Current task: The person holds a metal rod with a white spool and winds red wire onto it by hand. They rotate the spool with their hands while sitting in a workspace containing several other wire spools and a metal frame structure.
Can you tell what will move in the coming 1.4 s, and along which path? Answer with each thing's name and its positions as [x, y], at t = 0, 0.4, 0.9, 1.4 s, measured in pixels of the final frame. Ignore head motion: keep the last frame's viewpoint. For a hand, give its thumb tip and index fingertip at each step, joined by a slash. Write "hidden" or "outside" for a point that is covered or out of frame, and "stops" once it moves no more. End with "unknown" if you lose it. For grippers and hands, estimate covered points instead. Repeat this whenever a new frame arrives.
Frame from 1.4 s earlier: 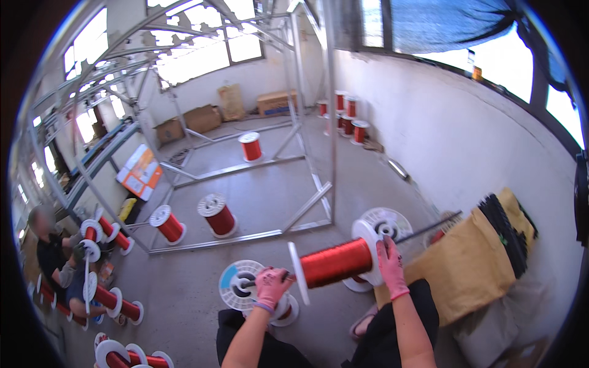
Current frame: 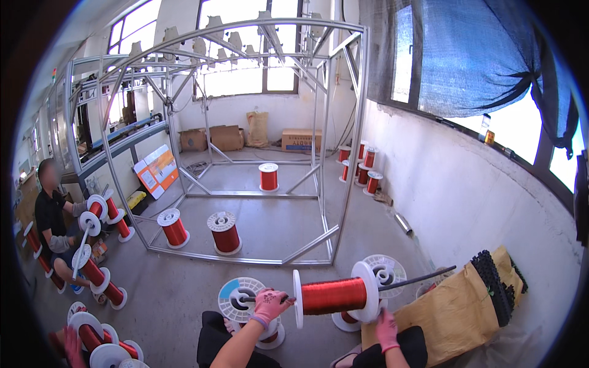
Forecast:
right hand: [379, 314]/[381, 310] [371, 284]/[376, 279] [379, 267]/[383, 261] [379, 317]/[381, 313]

